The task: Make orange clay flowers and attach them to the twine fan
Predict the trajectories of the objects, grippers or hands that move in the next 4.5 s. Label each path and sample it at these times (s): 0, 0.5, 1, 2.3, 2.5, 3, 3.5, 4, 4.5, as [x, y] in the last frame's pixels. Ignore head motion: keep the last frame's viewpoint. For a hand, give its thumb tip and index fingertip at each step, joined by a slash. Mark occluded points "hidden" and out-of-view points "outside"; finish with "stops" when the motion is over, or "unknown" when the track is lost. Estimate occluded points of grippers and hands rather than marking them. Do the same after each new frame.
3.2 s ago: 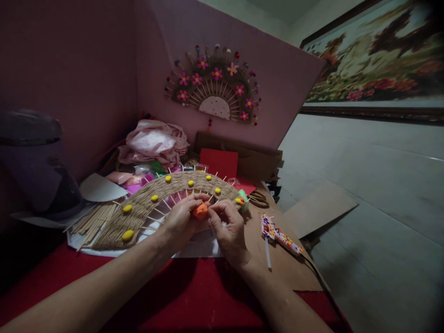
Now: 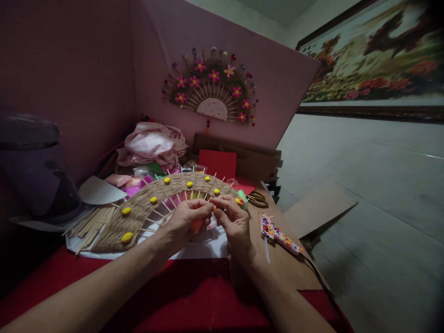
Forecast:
left hand: [217, 205]/[211, 214] [214, 204]/[212, 213] [214, 202]/[210, 213] [213, 201]/[210, 213] [213, 202]/[211, 211] [210, 198]/[212, 210] [213, 202]/[210, 212] stops

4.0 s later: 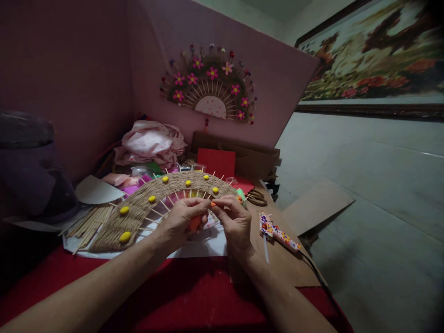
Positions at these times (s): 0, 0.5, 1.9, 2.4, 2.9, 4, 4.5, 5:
left hand: [212, 200]/[210, 209] [212, 202]/[210, 210] [235, 185]/[236, 184] [234, 186]/[236, 187] [238, 187]/[240, 188] [234, 184]/[238, 188] [234, 192]/[233, 192] [235, 193]/[234, 191]
right hand: [213, 206]/[213, 204] [213, 207]/[213, 203] [246, 188]/[241, 195] unknown

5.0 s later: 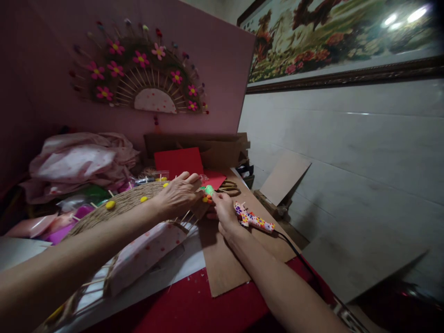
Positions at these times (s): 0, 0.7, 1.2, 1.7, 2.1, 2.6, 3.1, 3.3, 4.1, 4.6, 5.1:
orange clay lump: hidden hidden hidden hidden hidden hidden hidden hidden [164, 228] [153, 233] [153, 242]
left hand: [200, 198]/[199, 196] [199, 199]/[198, 196] [200, 199]/[199, 196] [201, 199]/[202, 196] [201, 199]/[202, 196] [199, 199]/[199, 197] [200, 201]/[203, 197] [199, 200]/[203, 197] [172, 211]/[171, 193] [160, 218]/[166, 211] [189, 251]/[194, 246]

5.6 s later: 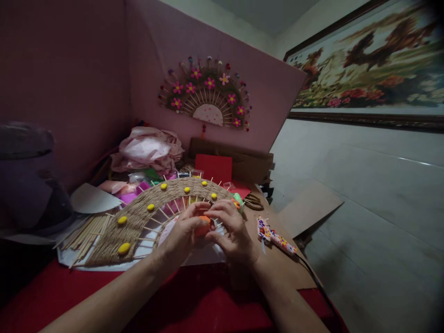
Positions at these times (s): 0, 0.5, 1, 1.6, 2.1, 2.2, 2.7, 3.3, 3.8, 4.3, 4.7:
small orange clay petal: hidden hidden hidden hidden [226, 209] [222, 209] [215, 216] [214, 215] [213, 216] [213, 218] [213, 220]
left hand: [210, 223]/[211, 207] [215, 215]/[212, 216] [214, 216]/[210, 214] [214, 221]/[206, 214] [211, 208]/[207, 215] [212, 208]/[209, 221] [217, 214]/[213, 222] [216, 213]/[211, 225] [210, 214]/[209, 218] [203, 216]/[206, 217] [204, 219]/[208, 218]
right hand: [207, 233]/[206, 218] [213, 224]/[214, 219] [214, 222]/[211, 219] [212, 225]/[209, 224] [231, 206]/[227, 209] [226, 209]/[223, 208] [216, 220]/[216, 212] [213, 220]/[213, 218] [218, 219]/[219, 217] [218, 220]/[216, 217] [220, 217]/[218, 212]

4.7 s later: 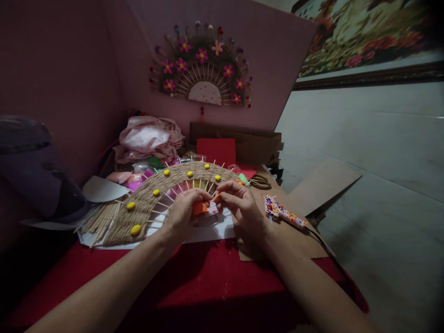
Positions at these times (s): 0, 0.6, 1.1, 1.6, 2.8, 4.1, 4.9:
orange clay lump: [199, 208] [202, 210] [202, 207] [197, 197] [200, 211] stops
small orange clay petal: [214, 198] [216, 195] [218, 192] [220, 190] [215, 194] stops
left hand: [205, 198]/[210, 197] [219, 197]/[216, 198] [209, 196]/[215, 194] [214, 193]/[210, 195] stops

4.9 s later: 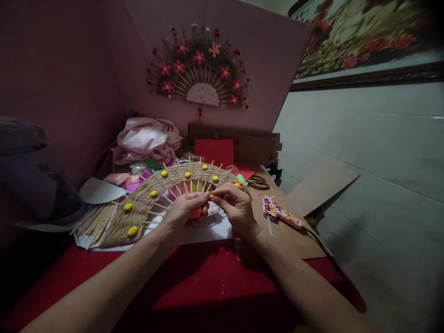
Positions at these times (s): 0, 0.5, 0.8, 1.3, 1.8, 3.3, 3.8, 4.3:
left hand: [212, 193]/[209, 204] [204, 185]/[209, 194] [204, 185]/[208, 193] [211, 191]/[209, 204] stops

